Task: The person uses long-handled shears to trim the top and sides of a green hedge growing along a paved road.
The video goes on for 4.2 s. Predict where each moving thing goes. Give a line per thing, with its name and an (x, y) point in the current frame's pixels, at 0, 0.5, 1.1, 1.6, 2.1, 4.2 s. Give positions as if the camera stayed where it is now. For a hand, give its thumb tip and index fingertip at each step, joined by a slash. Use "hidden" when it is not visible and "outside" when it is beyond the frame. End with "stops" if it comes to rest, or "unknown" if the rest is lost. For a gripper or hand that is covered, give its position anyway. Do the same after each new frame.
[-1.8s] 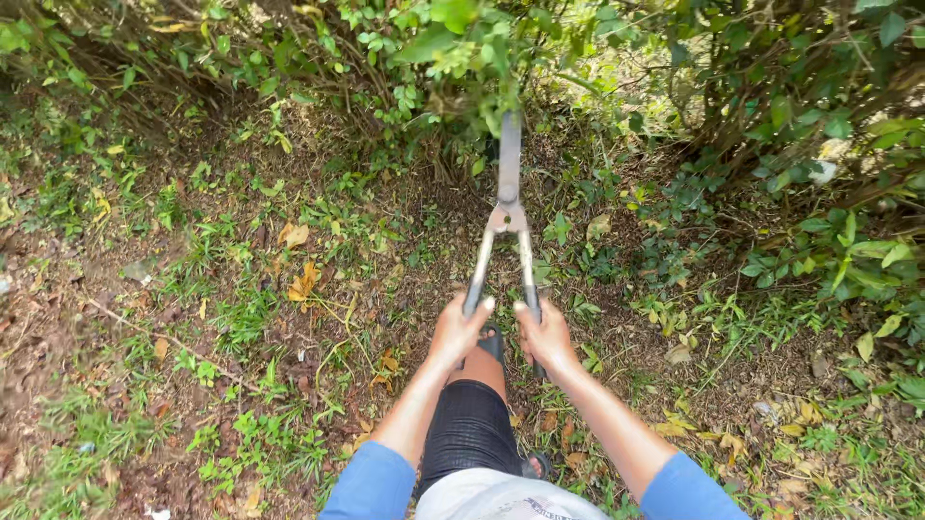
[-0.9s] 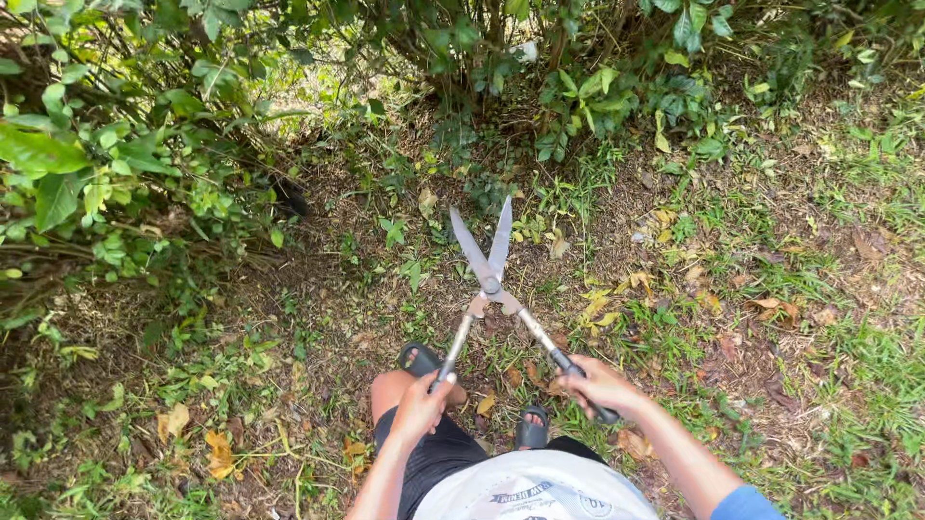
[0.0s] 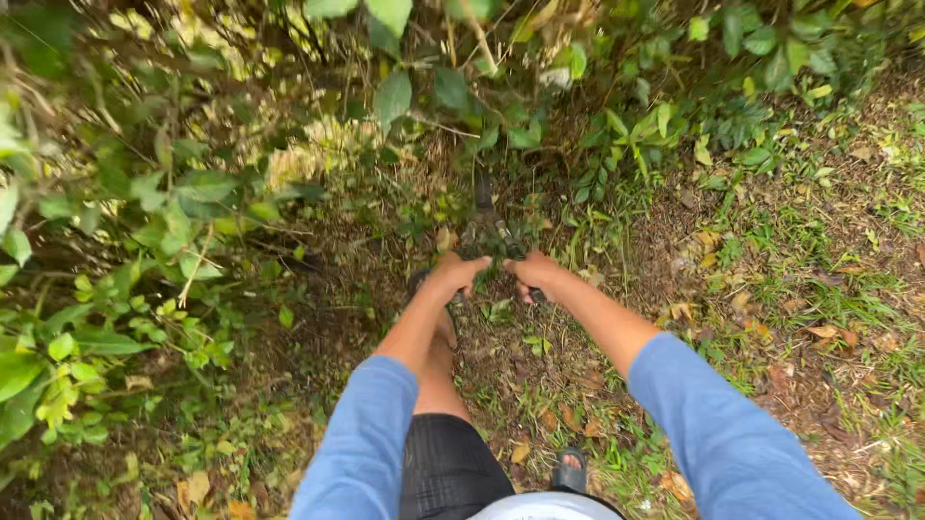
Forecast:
long-handled hedge shears: (486, 220) (517, 291) (542, 316) (557, 282) (465, 374) hidden
left hand: (482, 264)/(470, 289) (466, 347)/(457, 356) (495, 372)/(491, 373) (543, 349)/(533, 350) (444, 511)/(435, 499) unknown
right hand: (511, 271)/(519, 287) (581, 344)/(589, 353) (592, 370)/(602, 373) (577, 352)/(578, 368) (567, 428)/(567, 419) outside

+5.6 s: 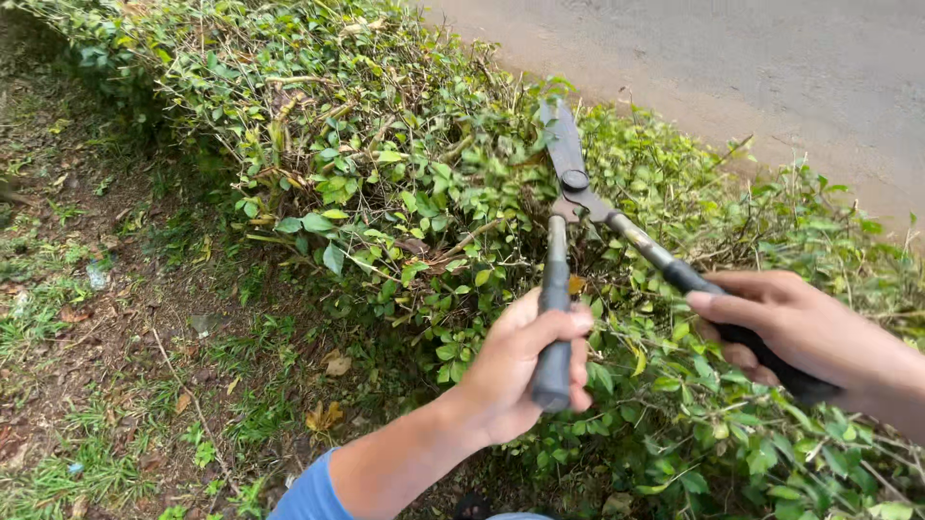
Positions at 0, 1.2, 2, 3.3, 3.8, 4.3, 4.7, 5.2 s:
long-handled hedge shears: (575, 185) hidden (641, 109) (714, 201) (755, 182) (875, 186) (890, 210) (919, 224)

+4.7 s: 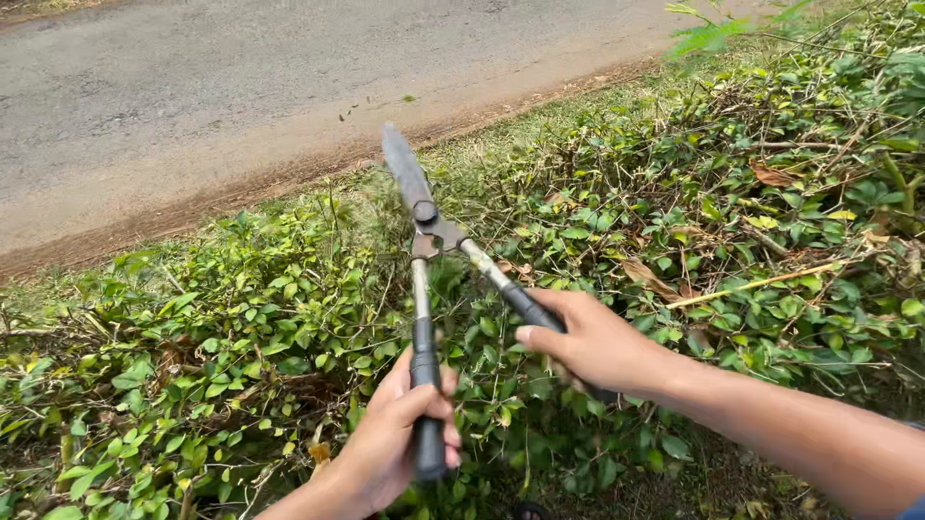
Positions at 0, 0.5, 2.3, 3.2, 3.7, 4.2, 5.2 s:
long-handled hedge shears: (426, 215) (449, 205) (610, 450) (663, 395) (654, 473) (654, 470) (698, 455)
left hand: (440, 411)/(437, 349) (430, 369)/(445, 325) (395, 450)/(444, 409) (484, 515)/(504, 465) outside/(470, 485) outside outside
right hand: (527, 341)/(522, 315) (551, 324)/(548, 295) outside outside outside outside outside

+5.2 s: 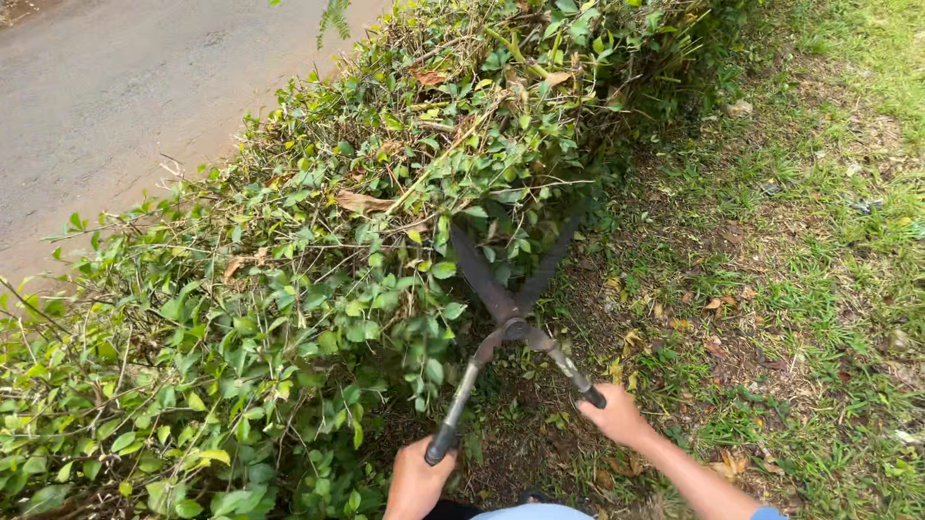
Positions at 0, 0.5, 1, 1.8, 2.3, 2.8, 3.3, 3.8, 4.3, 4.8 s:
long-handled hedge shears: (515, 328) (507, 296) (506, 258) (565, 351) (520, 328) (518, 332) (538, 327) (530, 291) (544, 295) (531, 282)
left hand: (454, 448)/(439, 464) (482, 421)/(467, 436) (492, 392)/(484, 406) (472, 435)/(469, 436) (479, 402)/(474, 404) (493, 414)/(489, 420) (518, 413)/(514, 425) (557, 360)/(558, 371) (569, 375)/(571, 382) (578, 364)/(579, 371)
right hand: (575, 405)/(589, 415) (549, 388)/(562, 398) (528, 377)/(535, 383) (594, 395)/(604, 401) (559, 352)/(565, 355) (575, 330)/(575, 330) (592, 327)/(606, 326) (562, 346)/(575, 354) (601, 310)/(615, 312) (597, 325)/(604, 331)

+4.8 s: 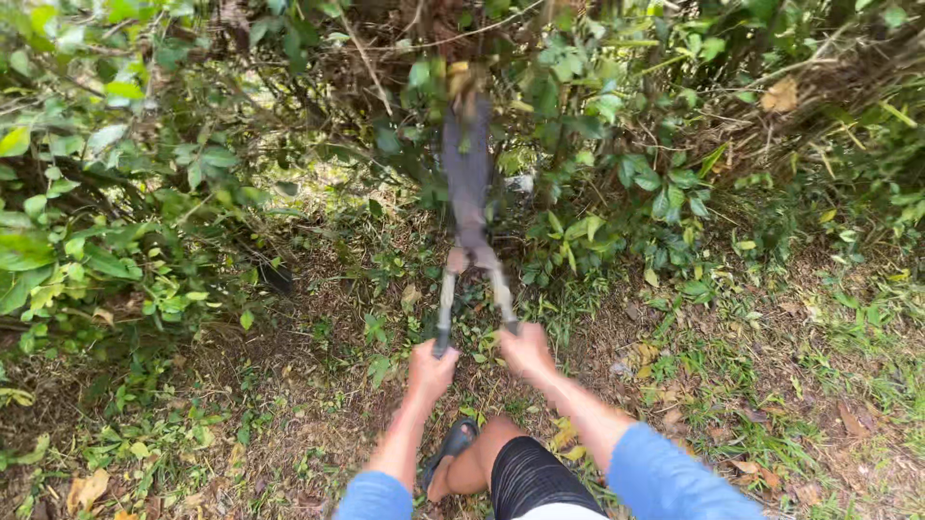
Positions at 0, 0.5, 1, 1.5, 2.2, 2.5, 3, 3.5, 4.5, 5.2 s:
long-handled hedge shears: (471, 238) (560, 263) (615, 219) (613, 184) (810, 47) (801, 42) (905, 44) (850, 99) outside outside
left hand: (448, 357)/(444, 363) (494, 361)/(481, 368) (564, 330)/(557, 336) (608, 309)/(606, 319) (712, 220)/(703, 224) (719, 209)/(713, 219) (771, 205)/(755, 216) (720, 230)/(701, 239) (691, 182)/(663, 194) (815, 174)/(794, 190)
right hand: (506, 338)/(510, 350) (609, 356)/(614, 369) (651, 323)/(662, 329) (627, 303)/(645, 311) (841, 214)/(828, 233) (812, 195)/(794, 218) (877, 215)/(861, 238) outside (705, 125)/(696, 144) outside

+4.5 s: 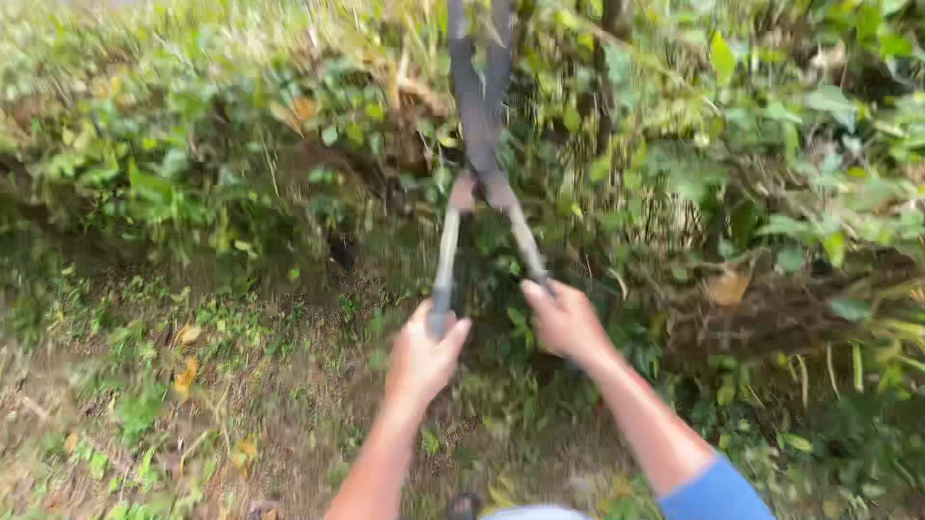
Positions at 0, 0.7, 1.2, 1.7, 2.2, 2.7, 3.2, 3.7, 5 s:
long-handled hedge shears: (481, 166) (695, 227) (652, 274) (626, 124) (649, 260) (594, 153) (602, 181) (634, 491) (909, 432)
left hand: (458, 330)/(448, 329) (601, 380)/(592, 386) (510, 375)/(502, 372) (528, 301)/(514, 279) (519, 382)/(518, 367) (572, 330)/(564, 324) (538, 337)/(532, 329) (520, 476)/(520, 472) (835, 517)/outside
right hand: (530, 291)/(530, 303) (787, 450)/(796, 460) (724, 457)/(718, 459) (577, 284)/(562, 297) (718, 509)/(740, 488) (609, 346)/(635, 337) (597, 366)/(613, 361) outside outside

